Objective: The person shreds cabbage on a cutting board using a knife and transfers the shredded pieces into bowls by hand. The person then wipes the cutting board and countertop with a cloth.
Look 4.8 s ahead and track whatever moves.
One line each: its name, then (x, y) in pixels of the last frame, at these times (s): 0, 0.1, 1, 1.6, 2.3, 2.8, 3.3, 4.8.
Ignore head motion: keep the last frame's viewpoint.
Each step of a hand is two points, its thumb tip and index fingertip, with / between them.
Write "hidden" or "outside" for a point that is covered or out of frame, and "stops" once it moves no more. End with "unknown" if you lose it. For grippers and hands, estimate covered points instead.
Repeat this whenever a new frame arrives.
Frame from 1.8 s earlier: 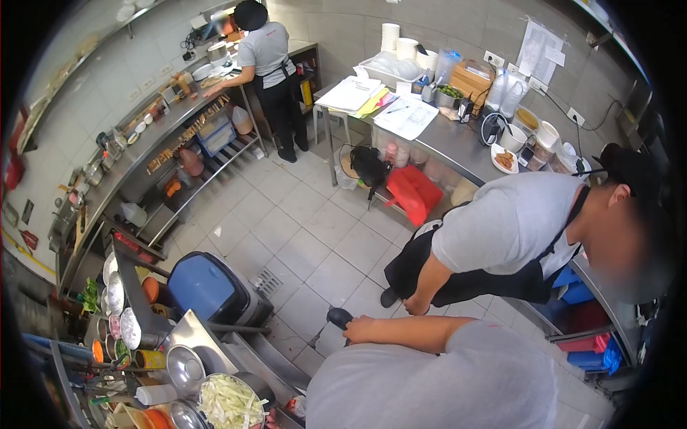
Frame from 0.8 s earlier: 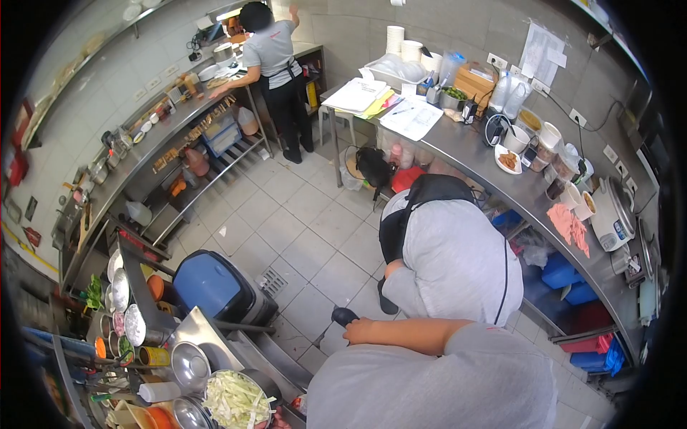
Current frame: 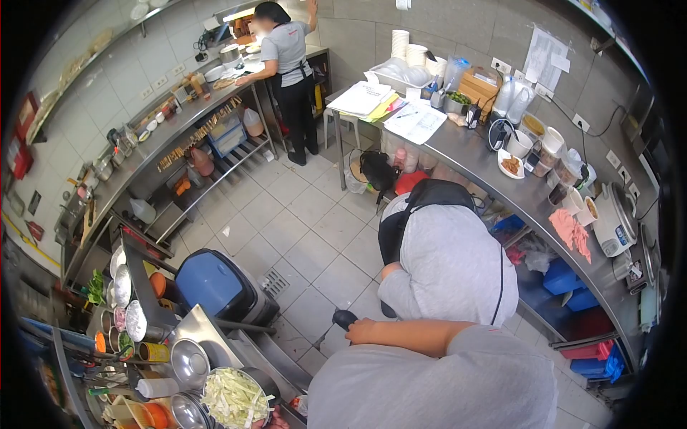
steel bowl of shredded cabbage: (237, 397) (238, 397) (241, 364) (211, 277) (158, 220) (140, 210) (114, 223) (86, 310)
left hand: (262, 414)/(263, 407) (262, 415)/(262, 407) (266, 382)/(263, 374) (201, 277)/(203, 274) (154, 217)/(155, 217) (138, 197)/(139, 199) (111, 211)/(115, 226) (121, 199)/(130, 206)
right hand: (353, 343)/(352, 337) (354, 344)/(352, 337) (338, 316)/(339, 309) (295, 250)/(294, 252) (220, 204)/(219, 205) (137, 185)/(142, 193) (109, 201)/(114, 213) (94, 286)/(100, 296)

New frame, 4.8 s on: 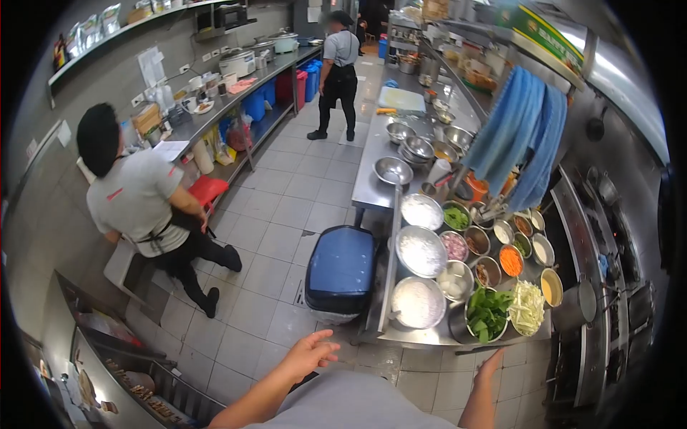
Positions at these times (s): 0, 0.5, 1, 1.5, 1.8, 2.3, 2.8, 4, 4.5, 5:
blue wiping cloth: (391, 83) (391, 83) (391, 83) (391, 83) (391, 83) (391, 83) (391, 83) (397, 83) (395, 105) (408, 87)
chef's knife with orange handle: (395, 112) (395, 112) (395, 112) (395, 112) (395, 112) (395, 112) (395, 112) (410, 114) stops
left hand: (332, 343)/(329, 331) (211, 308)/(213, 302) (207, 316)/(204, 311) (227, 242)/(226, 246) (238, 194)/(239, 197) (280, 138)/(278, 139) (307, 131)/(307, 133) (395, 80)/(399, 80) (394, 102)/(397, 101) (409, 86)/(408, 87)
right hand: (500, 345)/(497, 346) (323, 354)/(333, 348) (295, 288)/(302, 289) (291, 212)/(297, 214) (315, 194)/(323, 199) (341, 128)/(343, 130) (363, 98)/(366, 99) (393, 112)/(400, 111) stops

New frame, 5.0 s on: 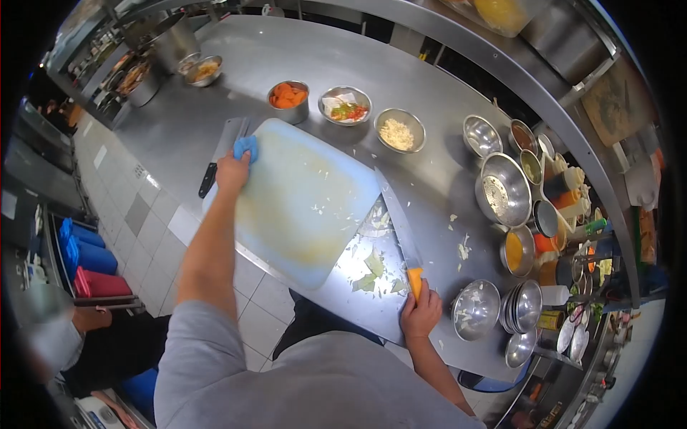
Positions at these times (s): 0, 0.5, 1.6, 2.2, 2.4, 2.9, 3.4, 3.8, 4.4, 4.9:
blue wiping cloth: (246, 148) (377, 235) (369, 290) (415, 228) (348, 156) (363, 152) (445, 187) (462, 258) (439, 217) (428, 177)
chef's knife with orange handle: (403, 234) (405, 245) (414, 252) (443, 318) (398, 301) (298, 230) (326, 274) stops
small steel bowl with cabbage scraps: (476, 309) (476, 309) (476, 309) (476, 309) (476, 309) (476, 309) (476, 309) (476, 309) (473, 314) (399, 404)
left hand: (251, 147)/(243, 147) (356, 234)/(352, 214) (367, 297)/(360, 279) (404, 217)/(402, 205) (345, 152)/(343, 145) (372, 151)/(369, 141) (447, 185)/(449, 173) (462, 263)/(476, 259) (446, 213)/(453, 207) (428, 178)/(431, 163)
right hand: (412, 292)/(426, 277) (408, 294)/(422, 279) (419, 306)/(430, 297) (441, 372)/(456, 358) (410, 355)/(424, 340) (315, 271)/(325, 250) (375, 363)/(389, 360) (369, 387)/(380, 388) (452, 342)/(462, 339) (368, 413)/(377, 418)

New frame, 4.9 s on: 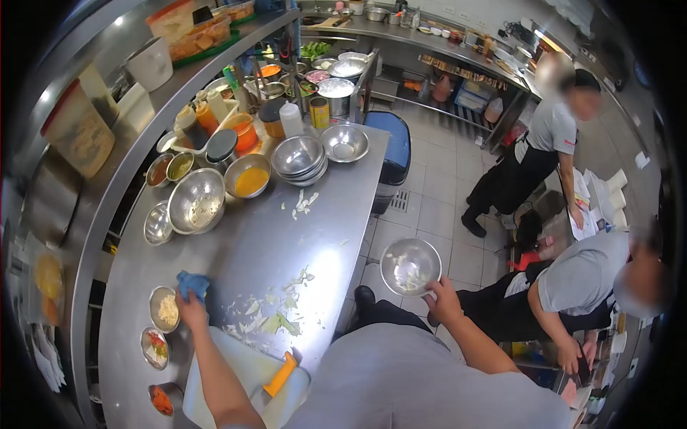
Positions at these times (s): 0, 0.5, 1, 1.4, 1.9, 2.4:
blue wiping cloth: (193, 285) (255, 211) (319, 224) (290, 271) (282, 293) (241, 274)
small steel bowl with cabbage scraps: (410, 267) (424, 265) (392, 195) (312, 222) (268, 391) (356, 423)
left hand: (194, 286)/(183, 283) (262, 204)/(253, 202) (335, 234)/(335, 226) (302, 283)/(270, 271) (294, 408)/(288, 402) (376, 419)/(369, 413)
right hand: (424, 296)/(428, 286) (439, 292)/(442, 281) (414, 215)/(413, 204) (348, 237)/(342, 228) (298, 339)/(273, 339) (214, 293)/(214, 282)

